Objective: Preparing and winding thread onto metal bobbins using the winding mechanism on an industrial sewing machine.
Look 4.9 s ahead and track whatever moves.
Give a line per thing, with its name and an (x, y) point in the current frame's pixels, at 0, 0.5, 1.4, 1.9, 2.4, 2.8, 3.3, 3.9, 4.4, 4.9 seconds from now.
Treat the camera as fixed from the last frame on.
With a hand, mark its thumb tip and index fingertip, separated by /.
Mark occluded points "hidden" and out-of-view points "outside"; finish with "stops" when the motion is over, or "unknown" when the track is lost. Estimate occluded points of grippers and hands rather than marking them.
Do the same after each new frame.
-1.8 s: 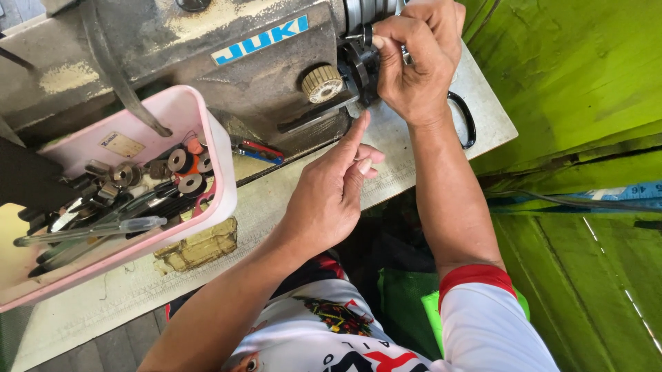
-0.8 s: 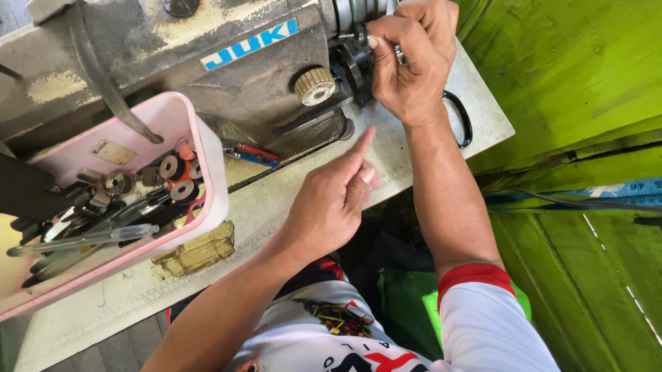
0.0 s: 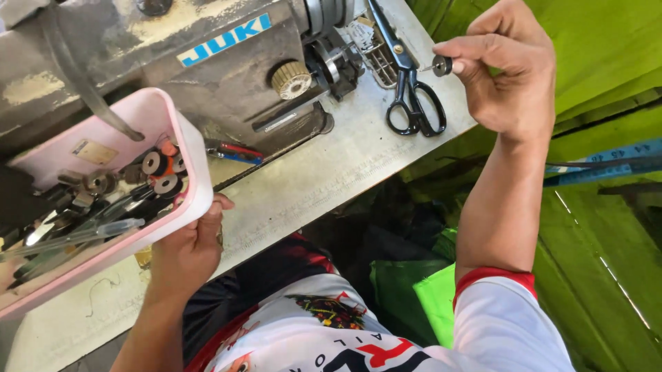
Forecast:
bobbin with black thread: (442, 66) (383, 89) (348, 62) (331, 36) (329, 24) stops
thin metal rod: (428, 68) (372, 93) (333, 63) (317, 37) (315, 25) stops
left hand: (214, 207)/(228, 211) (361, 115)/(376, 127) (362, 102)/(346, 65) (349, 99)/(363, 119) (347, 107)/(359, 132) (353, 113)/(362, 139) (352, 116)/(362, 141) (351, 114)/(362, 139) stops
right hand: (451, 57)/(447, 45) (390, 67)/(379, 71) (355, 50)/(349, 37) (338, 27)/(333, 18) (336, 20)/(337, 21) (338, 19)/(338, 27) (342, 17)/(340, 24) (338, 24)/(338, 28) stops

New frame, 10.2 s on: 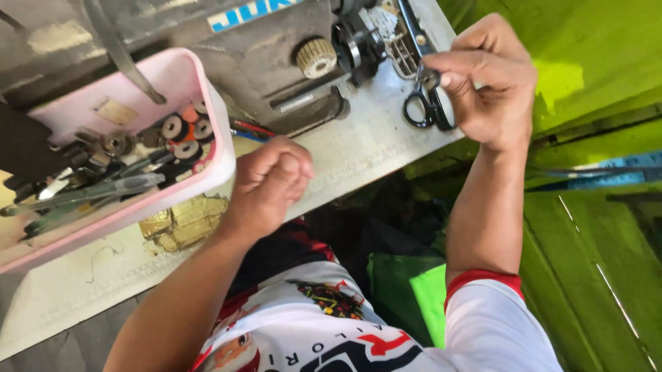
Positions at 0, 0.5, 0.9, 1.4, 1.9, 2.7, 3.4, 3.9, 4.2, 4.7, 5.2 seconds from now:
bobbin with black thread: (428, 76) (528, 59) (393, 155) (358, 133) (331, 116) (357, 79) (355, 119) (105, 129) (131, 87) hidden hidden
thin metal rod: (416, 79) (512, 57) (382, 161) hidden hidden (477, 235) (495, 228) hidden hidden hidden hidden
black tailor's scissors: (424, 57) (424, 57) (424, 57) (424, 57) (436, 81) (442, 195) (463, 171) (438, 105) (439, 101) (487, 155) (466, 112)
left hand: (293, 161)/(308, 176) (210, 167)/(211, 139) (338, 178)/(362, 133) (341, 157)/(340, 148) (339, 110)/(333, 104) (364, 89)/(358, 75) (372, 116)/(370, 115) (71, 124)/(110, 137) (117, 92)/(136, 111) (185, 65)/(183, 69) (174, 130)/(163, 138)
right hand: (440, 74)/(434, 60) (551, 42)/(537, 40) (408, 118)/(383, 136) (447, 112)/(415, 112) (440, 90)/(444, 99) (469, 255)/(482, 231) (492, 235)/(501, 220) (446, 157)/(450, 156) (450, 150)/(452, 151) (509, 247)/(501, 203) (474, 185)/(478, 176)

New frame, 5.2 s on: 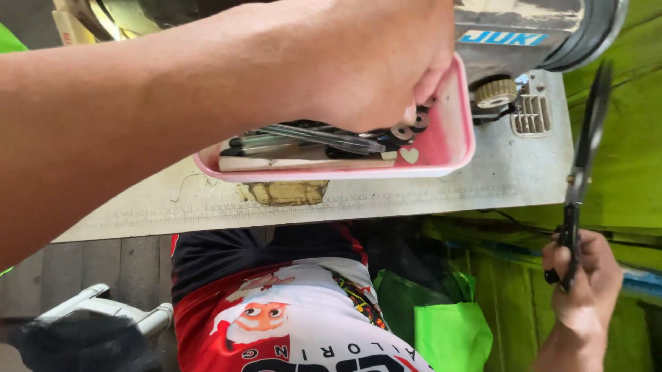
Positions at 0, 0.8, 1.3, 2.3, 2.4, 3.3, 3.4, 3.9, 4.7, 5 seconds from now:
thin metal rod: hidden hidden (531, 161) (528, 150) (527, 151) hidden hidden hidden (530, 249) (543, 261)
black tailor's scissors: (577, 186) (534, 144) (534, 121) (542, 121) (541, 119) (548, 157) stops
empty metal bobbin: hidden hidden hidden hidden hidden hidden hidden (376, 271) (477, 228) (460, 210)
left hand: (399, 109)/(398, 114) (370, 68)/(350, 88) (330, 87)/(338, 95) (301, 95)/(301, 94) (295, 97)/(306, 85) unknown
right hand: (560, 250)/(560, 242) (520, 188)/(540, 184) (516, 163)/(539, 160) (514, 161)/(534, 161) (513, 161)/(533, 159) (462, 186)/(454, 188) (467, 202)/(462, 213) (462, 266)/(462, 277) (492, 261)/(485, 257) (498, 258)/(494, 254)

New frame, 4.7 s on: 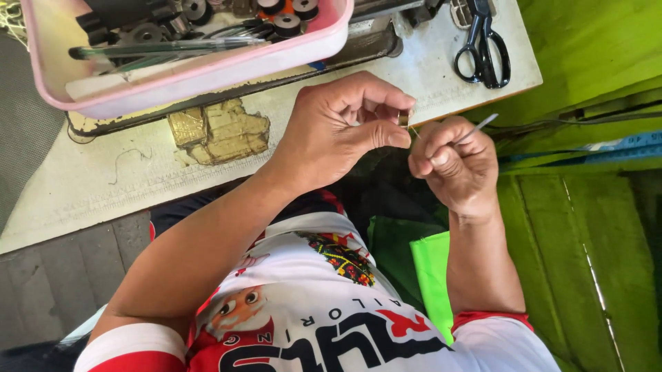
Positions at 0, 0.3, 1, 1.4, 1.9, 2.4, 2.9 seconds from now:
thin metal rod: (471, 130) (488, 140) (503, 69) (508, 42) (519, 67) (530, 96) (544, 131)
black tailor's scissors: (482, 31) (482, 31) (482, 31) (492, 50) (443, 168) (444, 158) (511, 84)
empty metal bobbin: (403, 119) (387, 107) (343, 67) (364, 45) (388, 24) (395, 35) (342, 44)
left hand: (414, 140)/(408, 108) (385, 114)/(374, 106) (339, 67)/(344, 61) (363, 47)/(364, 37) (382, 29)/(375, 19) (394, 40)/(390, 28) (338, 47)/(340, 16)
right hand: (435, 154)/(431, 155) (443, 151)/(442, 151) (466, 58)/(453, 48) (488, 67)/(493, 71) (495, 232)/(434, 227) (486, 221)/(434, 221) (524, 141)/(488, 146)

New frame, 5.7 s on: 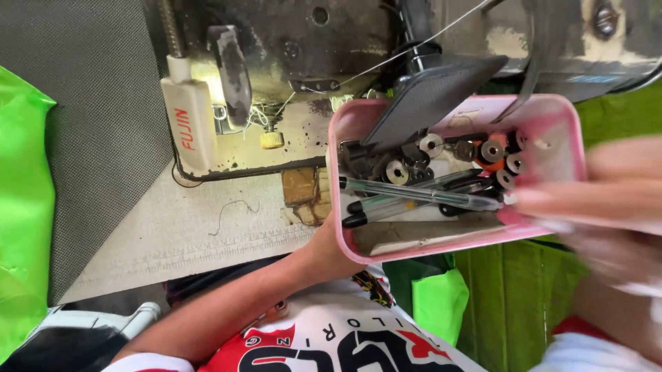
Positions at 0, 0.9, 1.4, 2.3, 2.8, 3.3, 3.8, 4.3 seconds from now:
thin metal rod: hidden (456, 189) (473, 198) (513, 201) (585, 262) (497, 324) (520, 335) hidden
empty metal bobbin: hidden hidden hidden hidden (381, 260) (362, 275) (359, 273) (355, 265)
empty metal bobbin: hidden hidden (410, 167) (438, 181) (497, 207) (430, 284) (447, 290) (486, 192)
left hand: (395, 247)/(399, 207) (387, 241)/(399, 237) (390, 239)/(400, 232) (391, 239)/(398, 227) (379, 277)/(377, 254) (363, 284)/(355, 258) (360, 290)/(354, 265) (360, 279)/(363, 256)
right hand: (504, 185)/(589, 246) (421, 179)/(411, 163) (425, 152)/(411, 151) (463, 166)/(440, 151) (528, 194)/(510, 186) (445, 284)/(437, 269) (465, 291)/(455, 268) (512, 188)/(497, 183)

